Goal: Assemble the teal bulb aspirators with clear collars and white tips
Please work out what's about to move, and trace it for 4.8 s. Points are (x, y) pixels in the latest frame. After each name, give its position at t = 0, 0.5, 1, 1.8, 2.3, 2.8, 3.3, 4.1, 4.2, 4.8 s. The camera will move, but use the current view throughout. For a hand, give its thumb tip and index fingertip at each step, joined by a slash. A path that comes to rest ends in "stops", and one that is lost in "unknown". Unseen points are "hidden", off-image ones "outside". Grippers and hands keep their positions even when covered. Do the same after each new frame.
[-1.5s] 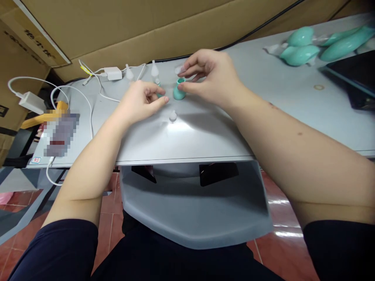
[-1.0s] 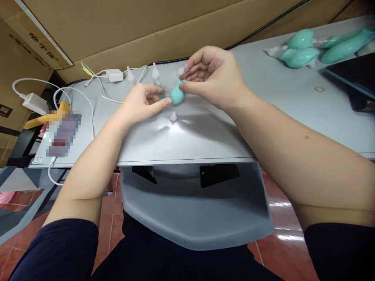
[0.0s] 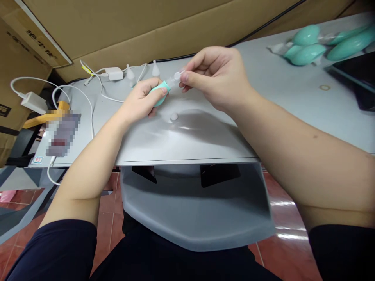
teal aspirator bulb: (159, 92) (155, 92) (157, 97) (159, 99) (161, 99) (158, 97) stops
clear plastic collar: (174, 80) (174, 85) (173, 91) (174, 94) (174, 96) (175, 92) (172, 94) (169, 94) stops
white aspirator tip: (174, 117) (174, 117) (174, 117) (174, 117) (174, 117) (174, 117) (173, 111) (175, 89) stops
left hand: (171, 87)/(161, 99) (169, 92)/(160, 97) (168, 97)/(161, 99) (164, 102)/(161, 102) (164, 104)/(166, 101) (170, 100)/(167, 97) (164, 102)/(165, 100) stops
right hand: (175, 76)/(185, 74) (172, 90)/(176, 80) (170, 95)/(177, 84) (169, 101)/(175, 89) (166, 103)/(175, 91) (169, 113)/(171, 96) (169, 114)/(175, 111) (168, 92)/(177, 83) stops

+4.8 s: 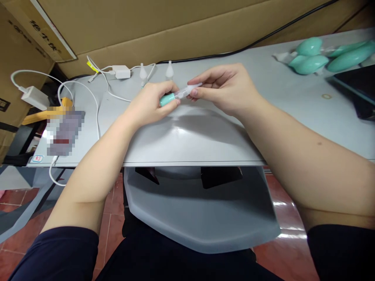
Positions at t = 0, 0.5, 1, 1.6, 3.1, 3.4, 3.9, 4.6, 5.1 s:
teal aspirator bulb: (167, 100) (167, 99) (167, 100) (168, 101) (173, 96) (185, 98) (187, 85) stops
clear plastic collar: (179, 94) (179, 94) (178, 94) (178, 97) (184, 89) (194, 85) (190, 74) (188, 75) (188, 75)
white aspirator tip: (190, 90) (191, 88) (188, 90) (187, 94) (200, 74) (208, 63) (199, 56) (197, 52) (197, 52)
left hand: (175, 101)/(177, 100) (176, 100)/(177, 101) (175, 99)/(175, 103) (172, 102)/(173, 103) (185, 94)/(183, 103) (175, 89)/(177, 87) (119, 54)/(124, 52) (112, 49)/(132, 63) (125, 54)/(135, 68)
right hand: (182, 95)/(189, 84) (182, 91)/(192, 83) (181, 96)/(190, 87) (179, 101)/(189, 91) (177, 95)/(185, 85) (182, 86)/(193, 76) (173, 72)/(188, 64) (233, 2)/(216, 45) (209, 19)/(206, 57)

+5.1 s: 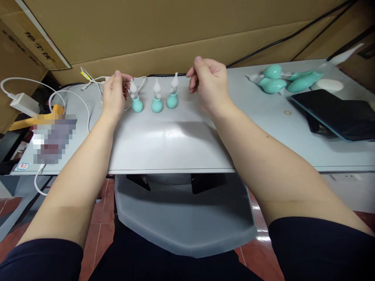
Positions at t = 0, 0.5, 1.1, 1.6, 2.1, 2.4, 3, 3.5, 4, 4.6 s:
teal aspirator bulb: (137, 105) (138, 106) (141, 102) (145, 103) (129, 90) (138, 99) (135, 111) stops
clear plastic collar: (135, 95) (136, 97) (150, 101) (155, 101) (159, 89) (153, 102) (149, 104) (147, 101) (146, 105) (135, 86)
white aspirator tip: (133, 87) (134, 88) (160, 99) (166, 95) (165, 85) (166, 96) (163, 99) (158, 98) (154, 104) (142, 128)
left hand: (117, 70)/(128, 80) (140, 102)/(140, 100) (152, 105)/(149, 104) (165, 109)/(155, 111) (146, 86)/(141, 96) (148, 98)/(145, 94) (143, 92)/(144, 86) (156, 111)/(152, 104) (150, 114)/(140, 109) (142, 90)/(137, 83)
right hand: (189, 48)/(189, 76) (193, 45)/(193, 76) (140, 104)/(150, 100) (143, 99)/(157, 101) (159, 79)/(165, 87) (147, 104)/(158, 98) (147, 106)/(157, 98) (145, 100)/(152, 99) (145, 106)/(152, 105) (142, 125)/(140, 126)

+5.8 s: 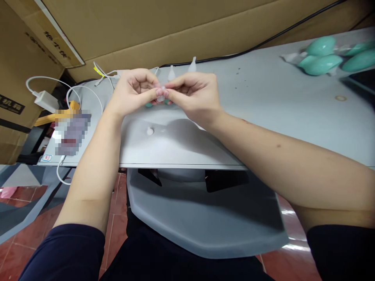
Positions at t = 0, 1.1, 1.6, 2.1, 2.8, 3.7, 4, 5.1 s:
clear plastic collar: (160, 93) (163, 98) (163, 97) (161, 97) (148, 114) stops
white aspirator tip: (150, 130) (150, 130) (150, 130) (150, 130) (150, 130) (156, 121) (161, 94) (163, 87)
left hand: (166, 91)/(153, 89) (168, 96)/(157, 95) (170, 94)/(156, 94) (171, 95)/(156, 94) (147, 117)/(145, 113) (167, 100)/(151, 102) (168, 99)/(159, 94) (171, 90)/(162, 85)
right hand: (154, 87)/(163, 90) (157, 91)/(167, 94) (163, 89)/(171, 92) (156, 89)/(165, 96) (158, 118)/(161, 119) (157, 123)/(157, 118) (154, 102)/(163, 93) (157, 93)/(168, 85)

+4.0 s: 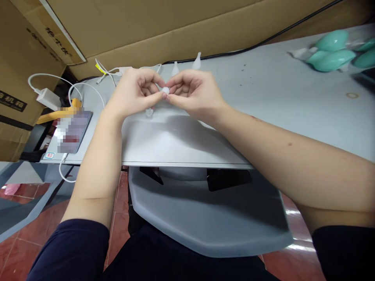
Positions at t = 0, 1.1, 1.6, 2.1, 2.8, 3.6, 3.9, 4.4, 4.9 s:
white aspirator tip: (165, 91) (167, 84) (169, 81) (169, 87) (168, 84) (148, 121) stops
left hand: (171, 96)/(162, 92) (175, 87)/(165, 82) (175, 82)/(166, 80) (169, 85)/(165, 84) (167, 84)/(165, 83) (142, 122)/(145, 122) (143, 125)/(146, 125) (148, 128)/(147, 121) (168, 110)/(150, 108)
right hand: (157, 100)/(166, 90) (160, 90)/(171, 82) (160, 80)/(170, 83) (163, 83)/(173, 84) (165, 83)/(173, 82) (165, 121)/(161, 123) (162, 123)/(159, 127) (163, 123)/(156, 123) (160, 119)/(158, 127)

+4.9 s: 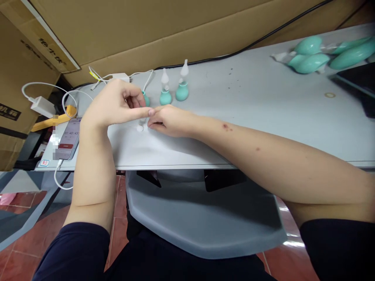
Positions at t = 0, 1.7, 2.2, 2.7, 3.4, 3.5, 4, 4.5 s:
teal aspirator bulb: (166, 97) (159, 97) (163, 94) (157, 87) (163, 97) stops
clear plastic collar: (165, 87) hidden (169, 83) (193, 65) (169, 87) (168, 88) (160, 88) (153, 74)
white aspirator tip: (165, 77) (171, 73) (180, 65) (209, 40) (180, 76) (179, 77) (171, 83) (178, 79)
left hand: (159, 114)/(142, 113) (165, 94)/(164, 95) (174, 91)/(167, 102) (170, 87)/(163, 92) (162, 103)/(163, 90) (164, 101)/(165, 86) (167, 89)/(161, 91) (160, 81)/(154, 87)
right hand: (153, 123)/(152, 131) (151, 85)/(173, 83) (156, 62)/(172, 79) (187, 37)/(191, 62) (158, 83)/(174, 76) (156, 88)/(173, 76) (159, 83)/(162, 84) (166, 85)/(167, 88)

